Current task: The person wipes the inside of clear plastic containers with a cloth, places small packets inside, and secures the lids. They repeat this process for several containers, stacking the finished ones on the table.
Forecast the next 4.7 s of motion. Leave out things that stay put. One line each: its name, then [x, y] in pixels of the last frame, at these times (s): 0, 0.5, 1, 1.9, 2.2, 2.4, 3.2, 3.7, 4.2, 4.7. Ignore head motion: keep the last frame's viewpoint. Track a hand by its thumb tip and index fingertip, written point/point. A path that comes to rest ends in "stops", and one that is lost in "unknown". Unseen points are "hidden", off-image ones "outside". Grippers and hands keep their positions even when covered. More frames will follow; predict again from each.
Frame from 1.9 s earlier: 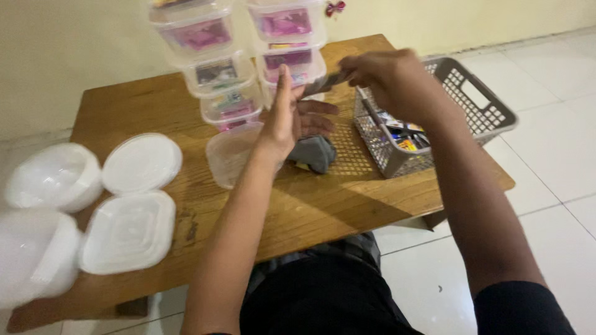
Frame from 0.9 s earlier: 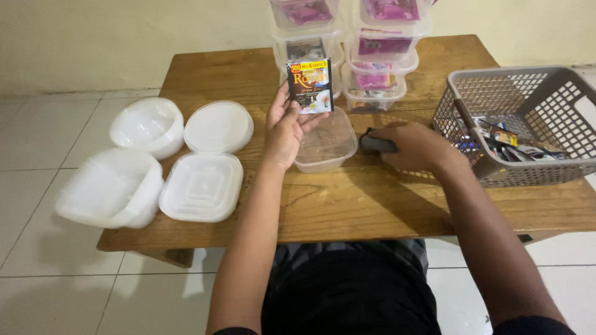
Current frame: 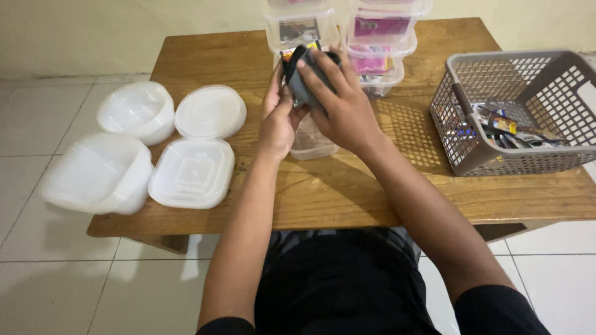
black and yellow sachet: [298, 54] [295, 57] [293, 60] [291, 82] [291, 84] [295, 88] [308, 134] [299, 139] stops
gray cloth: [309, 81] [311, 72] [307, 83] [358, 90] [376, 136] [396, 141] stops
left hand: [288, 86]/[286, 62] [301, 99]/[300, 74] [294, 109]/[287, 73] [283, 105]/[245, 58] [280, 107]/[259, 59] [283, 111]/[272, 66] [296, 119]/[301, 113] [294, 120]/[292, 118] [213, 162]/[204, 148] [202, 179]/[199, 173]
right hand: [315, 105]/[300, 67] [321, 95]/[306, 62] [315, 105]/[297, 72] [364, 97]/[358, 79] [362, 135]/[374, 125] [353, 116]/[353, 99] [324, 129]/[324, 114] [322, 124]/[323, 114] [268, 138]/[268, 133] [236, 160]/[236, 155]

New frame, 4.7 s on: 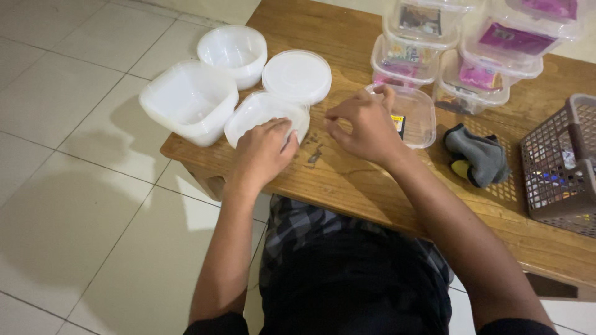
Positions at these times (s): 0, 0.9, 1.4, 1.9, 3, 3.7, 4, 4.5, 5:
clear square lid: [267, 121] [377, 67] [431, 84] [427, 96] [402, 107] [410, 103] [412, 103] [404, 105] [405, 109]
left hand: [292, 135]/[288, 128] [315, 69]/[338, 59] [374, 83]/[380, 73] [368, 103]/[377, 94] [377, 87]/[375, 61] [409, 109]/[386, 57] [409, 111]/[388, 63] [401, 111]/[372, 71] [403, 109]/[374, 78]
right hand: [329, 127]/[330, 122] [410, 80]/[438, 37] [464, 81]/[485, 47] [459, 87]/[469, 58] [434, 107]/[443, 69] [421, 104]/[445, 62] [421, 103]/[445, 63] [419, 101]/[435, 75] [418, 107]/[431, 87]

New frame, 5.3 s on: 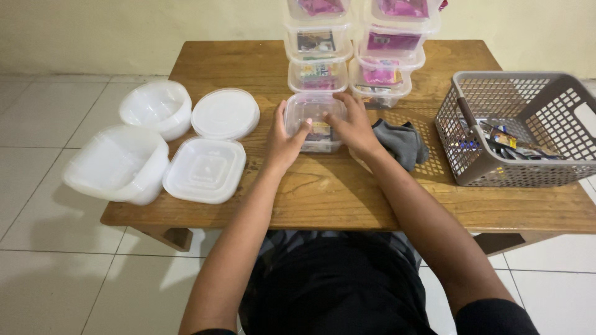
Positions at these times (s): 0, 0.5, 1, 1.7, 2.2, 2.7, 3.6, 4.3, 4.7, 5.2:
gray cloth: [400, 143] [400, 143] [400, 143] [400, 143] [400, 143] [400, 143] [400, 143] [400, 143] [400, 143] [379, 143]
clear square container: [317, 125] [313, 137] stops
clear square container: [115, 164] [115, 164] [115, 164] [107, 155] [104, 152] [139, 108] [313, 74] [318, 98] [319, 100] [310, 89]
left hand: [312, 119]/[284, 97] [301, 122]/[271, 99] [213, 152]/[205, 135] [126, 177]/[128, 170] [109, 169]/[110, 158] [140, 152]/[145, 151] [287, 95]/[269, 68] [287, 108]/[285, 90] [288, 109]/[287, 87] [276, 107]/[263, 74]
right hand: [326, 116]/[334, 96] [325, 113]/[332, 94] [272, 141]/[266, 122] [176, 167]/[161, 148] [174, 162]/[168, 143] [199, 94]/[189, 91] [350, 79]/[343, 63] [353, 85]/[345, 88] [357, 81]/[347, 85] [368, 159]/[364, 123]

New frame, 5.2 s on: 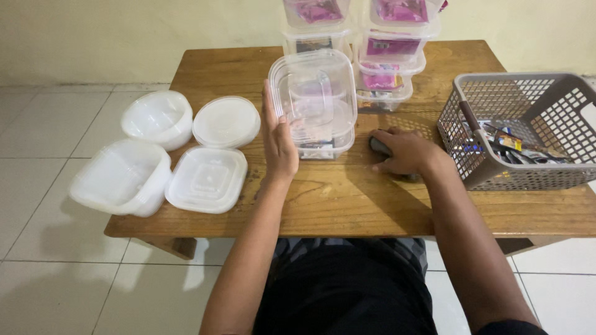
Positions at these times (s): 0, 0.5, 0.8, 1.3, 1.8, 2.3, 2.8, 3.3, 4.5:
gray cloth: [384, 148] [348, 99] [299, 100] [305, 131] [302, 100] [301, 116] [308, 112] [372, 105] [403, 151]
clear square container: [313, 97] [321, 97] [327, 89] [318, 98] [316, 103] [310, 99] [316, 99] [315, 98] [429, 92]
left hand: [279, 117]/[266, 84] [290, 119]/[281, 82] [291, 126]/[284, 84] [285, 126]/[275, 89] [288, 129]/[276, 90] [283, 127]/[270, 92] [289, 131]/[276, 89] [290, 128]/[278, 90] [391, 103]/[385, 76]
right hand: [373, 166]/[368, 129] [346, 103]/[340, 87] [302, 108]/[298, 85] [320, 138]/[297, 124] [319, 109]/[295, 97] [312, 130]/[302, 114] [308, 112]/[296, 106] [374, 110]/[368, 101] [512, 126]/[515, 108]

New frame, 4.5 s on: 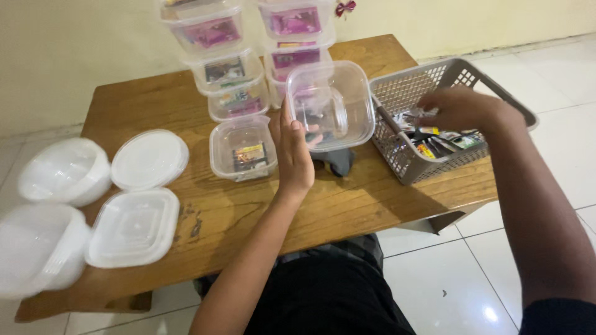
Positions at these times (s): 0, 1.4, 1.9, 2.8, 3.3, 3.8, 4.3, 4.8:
clear square container: [330, 106] [295, 121] [253, 132] [209, 152] [142, 157] [29, 194] [15, 205] [39, 201]
black and yellow sachet: hidden [292, 108] [260, 148] [216, 159] [222, 155] stops
clear square lid: [133, 227] [133, 227] [133, 227] [133, 227] [133, 227] [133, 227] [123, 238] [88, 251]
left hand: [294, 123]/[288, 94] [259, 138]/[260, 111] [218, 153]/[217, 125] [174, 173]/[175, 147] [98, 190]/[107, 161] outside outside outside
right hand: [417, 123]/[418, 105] [317, 109]/[314, 101] [288, 141]/[276, 126] [221, 144]/[222, 134] [180, 128]/[182, 125] [141, 209]/[145, 194] [152, 204]/[156, 189] [146, 185]/[144, 172]

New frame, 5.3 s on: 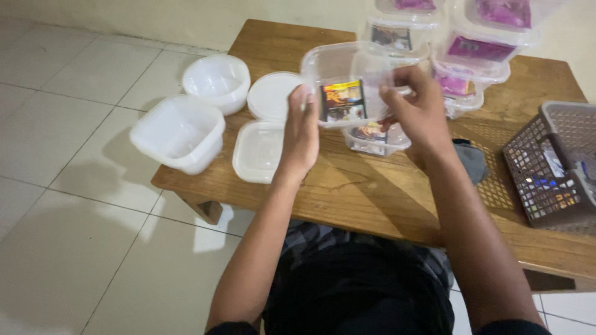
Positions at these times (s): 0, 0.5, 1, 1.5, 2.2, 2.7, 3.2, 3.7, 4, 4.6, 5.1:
clear square container: [348, 85] [391, 103] [394, 98] [394, 98] [394, 98] [394, 98] [384, 97] [392, 96] [388, 95] [395, 104] [395, 105]
clear square lid: [261, 152] [261, 152] [261, 152] [277, 150] [299, 95] [422, 83] [416, 87] [409, 77] [399, 86] [410, 97] [410, 99]
left hand: [311, 95]/[304, 81] [360, 98]/[356, 83] [275, 146]/[258, 128] [272, 150]/[246, 129] [266, 108]/[254, 84] [356, 85]/[366, 62] [349, 89]/[358, 76] [351, 88]/[352, 52] [366, 93]/[356, 59] [381, 102]/[364, 60] [382, 100]/[366, 60]
right hand: [384, 90]/[386, 82] [425, 100]/[441, 85] [327, 136]/[328, 126] [298, 151]/[308, 138] [346, 102]/[345, 87] [460, 63]/[466, 63] [448, 79]/[455, 57] [435, 83]/[456, 58] [427, 94]/[446, 66] [414, 98]/[446, 59] [418, 96]/[445, 57]

